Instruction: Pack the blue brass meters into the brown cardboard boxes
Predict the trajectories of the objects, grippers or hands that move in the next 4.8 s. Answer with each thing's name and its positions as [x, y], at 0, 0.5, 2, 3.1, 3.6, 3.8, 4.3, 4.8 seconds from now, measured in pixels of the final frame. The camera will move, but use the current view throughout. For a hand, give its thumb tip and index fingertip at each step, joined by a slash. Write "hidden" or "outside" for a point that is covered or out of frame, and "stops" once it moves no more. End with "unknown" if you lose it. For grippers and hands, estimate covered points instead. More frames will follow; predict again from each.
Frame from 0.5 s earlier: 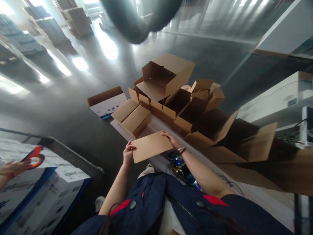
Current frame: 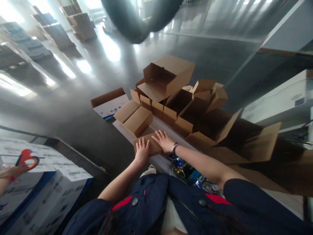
small brown cardboard box: [149, 145] [150, 145] [150, 125] stops
blue brass meter with cable: [197, 179] [197, 179] [201, 177] [243, 203] outside outside outside hidden
small brown cardboard box: [289, 166] [289, 166] [289, 166] [289, 166] [289, 166] [289, 166] [289, 166] outside
blue brass meter with cable: [179, 167] [179, 167] [184, 156] stops
left hand: [146, 154]/[148, 142] [144, 157]/[146, 146] [186, 151]/[181, 147] [218, 160]/[222, 166] [209, 181]/[213, 175] [201, 175]/[205, 171] [221, 173]/[226, 175] [292, 217]/[294, 216]
right hand: [163, 153]/[152, 136] [164, 156]/[154, 140] [199, 170]/[205, 177] unknown

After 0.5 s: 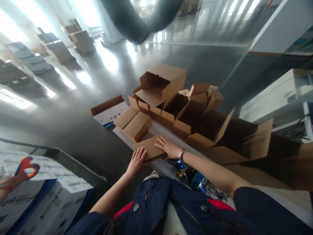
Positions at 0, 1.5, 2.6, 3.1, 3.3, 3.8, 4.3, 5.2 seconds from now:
small brown cardboard box: [151, 149] [150, 129] stops
blue brass meter with cable: [201, 182] [203, 178] [241, 198] [309, 234] [291, 221] outside hidden [277, 220]
small brown cardboard box: [286, 163] [286, 163] [286, 163] [286, 163] [286, 163] [286, 163] outside [274, 225]
blue brass meter with cable: [181, 170] [185, 158] stops
left hand: [145, 161]/[146, 150] [186, 153]/[181, 149] [211, 155]/[217, 162] [205, 177]/[210, 173] [198, 172]/[203, 169] [221, 172]/[226, 174] [297, 213]/[299, 212] [216, 181]/[220, 177]
right hand: [165, 159]/[154, 144] [201, 171]/[208, 178] unknown

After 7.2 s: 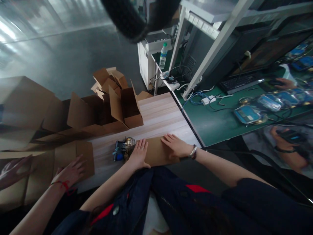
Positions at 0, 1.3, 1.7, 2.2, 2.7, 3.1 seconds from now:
small brown cardboard box: [157, 151] [155, 149] [152, 142] [112, 157] [98, 160] [98, 160]
blue brass meter with cable: [123, 149] [126, 150] [121, 153] [135, 153] [157, 153] [205, 152]
small brown cardboard box: [130, 108] [130, 108] [130, 108] [130, 108] [130, 108] [135, 111]
left hand: [148, 164]/[147, 143] [124, 147]/[116, 141] [117, 151]/[113, 148] unknown
right hand: [171, 153]/[162, 140] [165, 149]/[171, 142] [162, 135]/[165, 131] [112, 144]/[116, 134] [162, 153]/[157, 151] [188, 162]/[185, 147]

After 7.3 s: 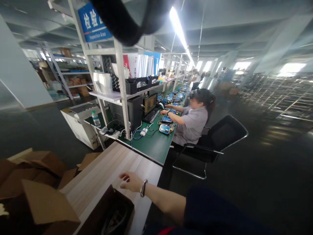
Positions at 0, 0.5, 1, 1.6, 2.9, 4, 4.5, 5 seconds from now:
small brown cardboard box: [44, 212] [44, 212] [44, 212] [44, 212] outside outside stops
blue brass meter with cable: hidden hidden [114, 179] [114, 179] [114, 179] [139, 138] [137, 151] [122, 173]
blue brass meter with cable: hidden hidden hidden [152, 150] [152, 150] [162, 141] [157, 150] [147, 166]
right hand: [116, 197]/[113, 185] [113, 208]/[110, 202] [133, 230]/[107, 222] outside [96, 234]/outside [163, 142]/[165, 140] [156, 152]/[159, 150] [163, 140]/[164, 140]

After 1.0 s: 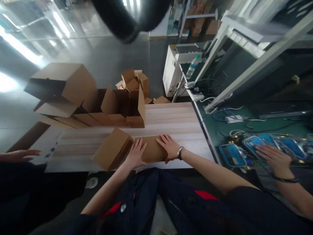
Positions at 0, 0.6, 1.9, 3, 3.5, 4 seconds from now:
small brown cardboard box: [134, 109] [134, 109] [140, 124] stops
blue brass meter with cable: [259, 145] [259, 145] [259, 145] [222, 121] [203, 132] [179, 131]
blue brass meter with cable: hidden [259, 147] [259, 147] [257, 146] [231, 146] [202, 144]
left hand: [144, 161]/[146, 144] [145, 161]/[146, 147] [133, 142]/[137, 136] [203, 120]/[200, 113] [189, 134]/[183, 122] [170, 131]/[162, 124]
right hand: [167, 160]/[157, 139] [161, 161]/[153, 144] [153, 138]/[148, 137] [256, 148]/[264, 151] [232, 147]/[236, 148] [264, 148]/[264, 150]

